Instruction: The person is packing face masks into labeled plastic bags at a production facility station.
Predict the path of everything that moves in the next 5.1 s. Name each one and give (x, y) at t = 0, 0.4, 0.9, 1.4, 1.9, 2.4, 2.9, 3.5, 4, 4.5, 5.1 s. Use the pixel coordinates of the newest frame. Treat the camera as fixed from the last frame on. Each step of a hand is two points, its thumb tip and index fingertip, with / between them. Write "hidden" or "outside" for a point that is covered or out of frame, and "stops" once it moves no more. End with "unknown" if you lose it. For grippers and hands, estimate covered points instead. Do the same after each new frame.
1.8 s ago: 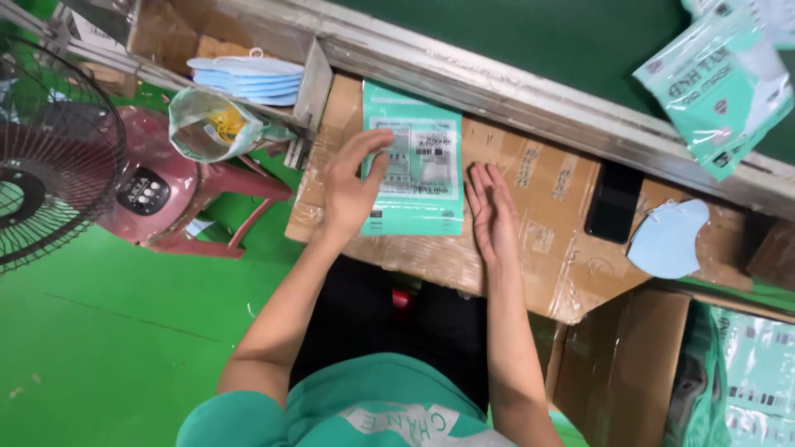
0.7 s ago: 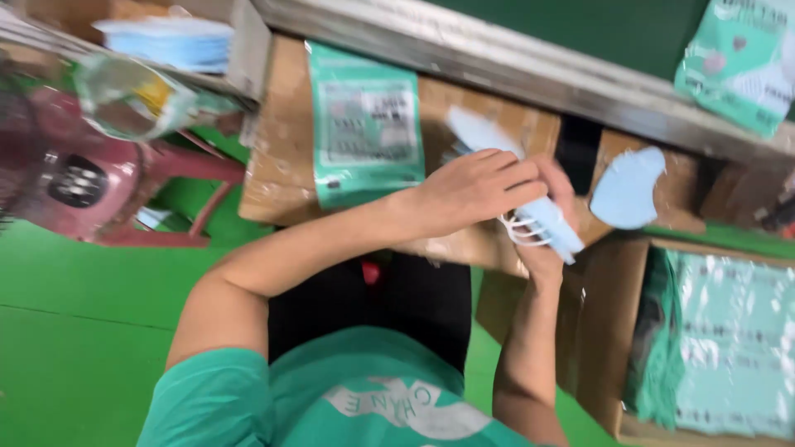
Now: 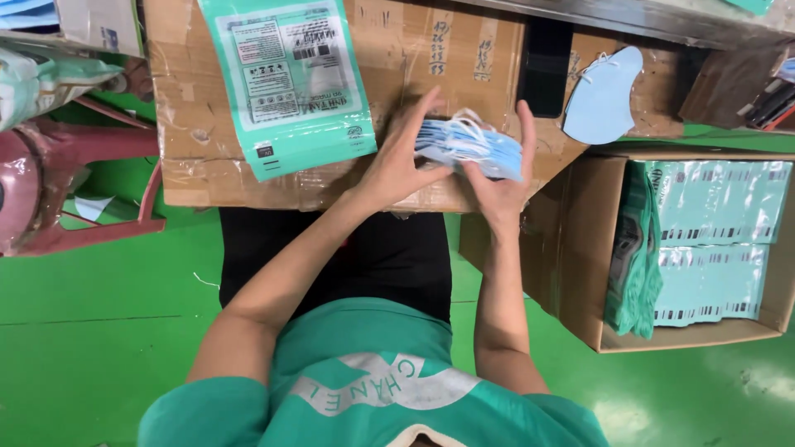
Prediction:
stack of blue face masks: (470, 145) (480, 148) (483, 127) (364, 139) (372, 160) (397, 159) (409, 88) (413, 137) (417, 187) (404, 191) hidden
teal printed plastic bag: (288, 77) (288, 77) (288, 77) (282, 64) (289, 54) (370, 68) (379, 90) (332, 157) (421, 178) (410, 181) outside
left hand: (450, 175)/(441, 91) (452, 173)/(453, 103) (358, 160)/(363, 138) (319, 133)/(324, 114) (332, 122)/(331, 111) (373, 143)/(369, 124) (404, 170)/(402, 155) (396, 155)/(392, 138) (356, 143)/(357, 134) (390, 165)/(387, 159) (272, 122)/(228, 85)
right hand: (456, 162)/(526, 108) (454, 167)/(521, 111) (501, 151)/(517, 131) (389, 136)/(395, 106) (384, 142)/(393, 128) (402, 125)/(421, 96) (415, 146)/(408, 144) (427, 168)/(424, 154) (487, 135)/(488, 143) (433, 155)/(440, 155) (455, 66)/(476, 13)

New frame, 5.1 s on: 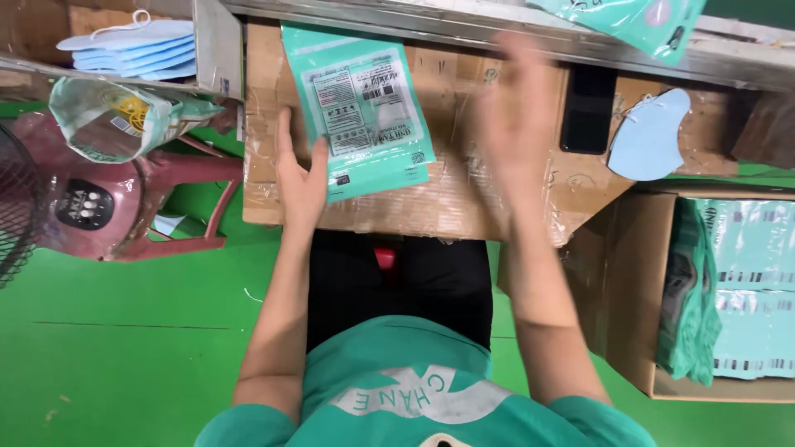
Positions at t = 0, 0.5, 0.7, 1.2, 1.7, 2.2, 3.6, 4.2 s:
pile of teal plastic bags: (358, 114) (352, 105) (354, 105) (355, 107) (349, 109) stops
left hand: (324, 140)/(289, 107) (299, 137)/(280, 109) (305, 140)/(284, 112) (320, 145)/(286, 114) (309, 123)/(273, 91) (303, 119)/(271, 89) (303, 99)/(278, 57) outside
right hand: (493, 89)/(514, 41) (391, 157)/(409, 104) (389, 159)/(411, 106) (387, 157)/(414, 102) (388, 136)/(412, 94) (386, 119)/(404, 78) (449, 100)/(431, 80) (452, 86)/(429, 63)

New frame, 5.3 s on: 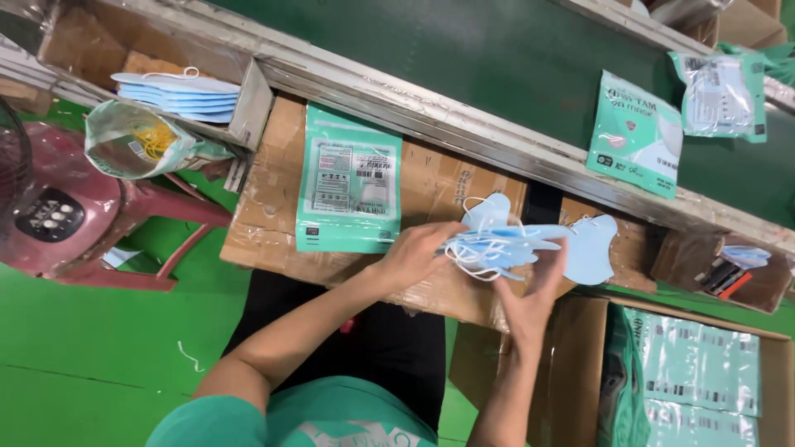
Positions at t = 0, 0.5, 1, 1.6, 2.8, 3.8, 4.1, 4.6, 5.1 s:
stack of blue face masks: (503, 246) (487, 259) (475, 268) (470, 254) (499, 240) (407, 251) (436, 245) (403, 219) (428, 223)
single blue face mask: (488, 211) (488, 211) (488, 211) (481, 237) hidden hidden hidden hidden hidden
teal printed plastic bag: (350, 180) (350, 180) (350, 180) (350, 180) (362, 188) (384, 180) (435, 182) (339, 157) (415, 214)
left hand: (458, 260)/(466, 225) (460, 274)/(459, 216) (461, 283)/(463, 235) (455, 258)/(456, 240) (359, 229)/(368, 217) (393, 205)/(391, 201) (410, 245)/(409, 232) (384, 231)/(379, 220) (423, 298)/(428, 288)
right hand: (484, 273)/(554, 235) (473, 277)/(531, 239) (460, 282)/(508, 241) (506, 268)/(507, 251) (511, 247)/(514, 234) (423, 237)/(427, 230) (449, 240)/(455, 238) (419, 257)/(418, 242) (448, 273)/(462, 256)

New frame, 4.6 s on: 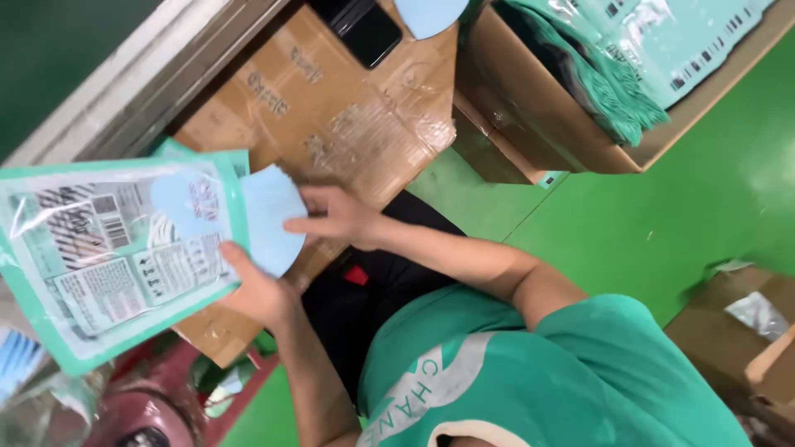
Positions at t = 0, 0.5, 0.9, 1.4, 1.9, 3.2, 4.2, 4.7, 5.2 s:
stack of blue face masks: (236, 217) (236, 218) (276, 252) (288, 277) hidden (276, 314) hidden hidden hidden
teal printed plastic bag: (124, 255) (235, 211) (276, 255) (286, 280) (230, 358) (203, 402) outside stops
teal printed plastic bag: (211, 156) (211, 156) (211, 156) (211, 156) (211, 156) (211, 156) (202, 203) (131, 280) (131, 280)
pile of teal plastic bags: (211, 156) (211, 156) (211, 156) (211, 156) (211, 156) (211, 156) (173, 244) (140, 279) (140, 279)
left hand: (244, 242)/(232, 234) (326, 260)/(317, 253) (231, 283)/(222, 270) (232, 297)/(226, 286) (261, 309)/(249, 309) (210, 317)/(203, 319) (181, 269)/(140, 272) (90, 249)/outside unknown
right hand: (291, 221)/(278, 204) (316, 214)/(304, 188) (310, 206)/(300, 171) (301, 213)/(302, 205) (306, 269)/(299, 259) (304, 243)/(297, 236) (237, 214)/(220, 166) (239, 160)/(229, 133) (245, 152)/(225, 125)

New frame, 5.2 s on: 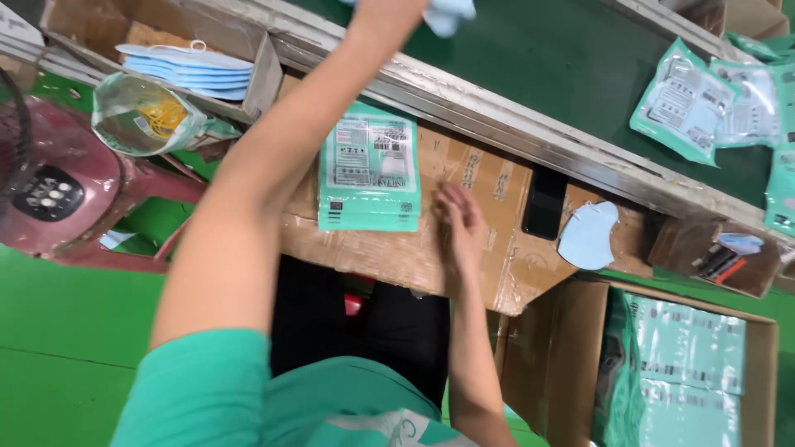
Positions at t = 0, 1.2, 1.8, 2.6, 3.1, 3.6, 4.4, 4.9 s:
stack of blue face masks: hidden (481, 263) (505, 245) (400, 242) (412, 240) (441, 181) (390, 298) (397, 314)
teal printed plastic bag: (370, 164) (370, 164) (370, 164) (378, 161) (401, 176) (418, 181) (390, 289) (394, 310)
right hand: (451, 202)/(454, 182) (465, 270)/(520, 241) (510, 258)/(525, 245) (409, 235)/(418, 230) (424, 230)/(441, 207) (437, 235)/(432, 230) (444, 260)/(439, 245) (443, 261)/(436, 253)

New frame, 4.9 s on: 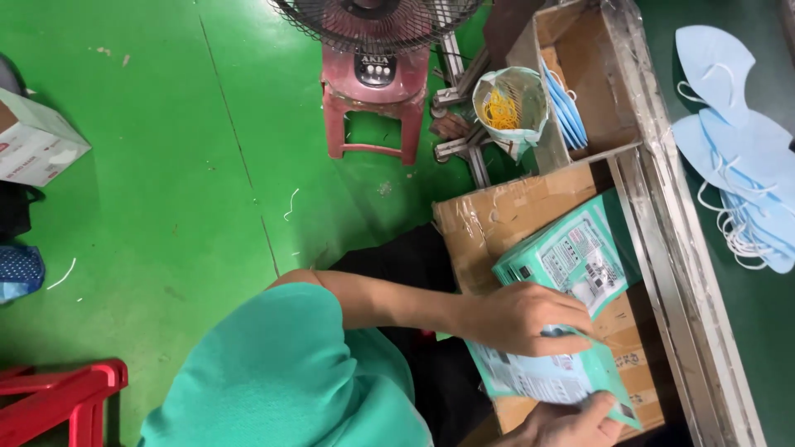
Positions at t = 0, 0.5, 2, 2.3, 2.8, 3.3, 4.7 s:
stack of blue face masks: (540, 372) (548, 371) (769, 431) outside stops
teal printed plastic bag: (553, 372) (554, 369) (764, 435) outside stops
pile of teal plastic bags: (571, 261) (571, 261) (571, 261) (571, 261) (601, 252) (587, 251) (587, 251)
left hand: (577, 352)/(583, 338) (567, 368)/(576, 356) (574, 291)/(591, 267) (559, 250)/(574, 211) (579, 244)/(589, 202) (573, 231)/(587, 191) outside
right hand: (609, 396)/(610, 385) (577, 390)/(584, 396) (717, 441)/(729, 415) (649, 371)/(661, 358) (610, 310)/(626, 309) (624, 350)/(629, 327) (638, 373)/(645, 341)

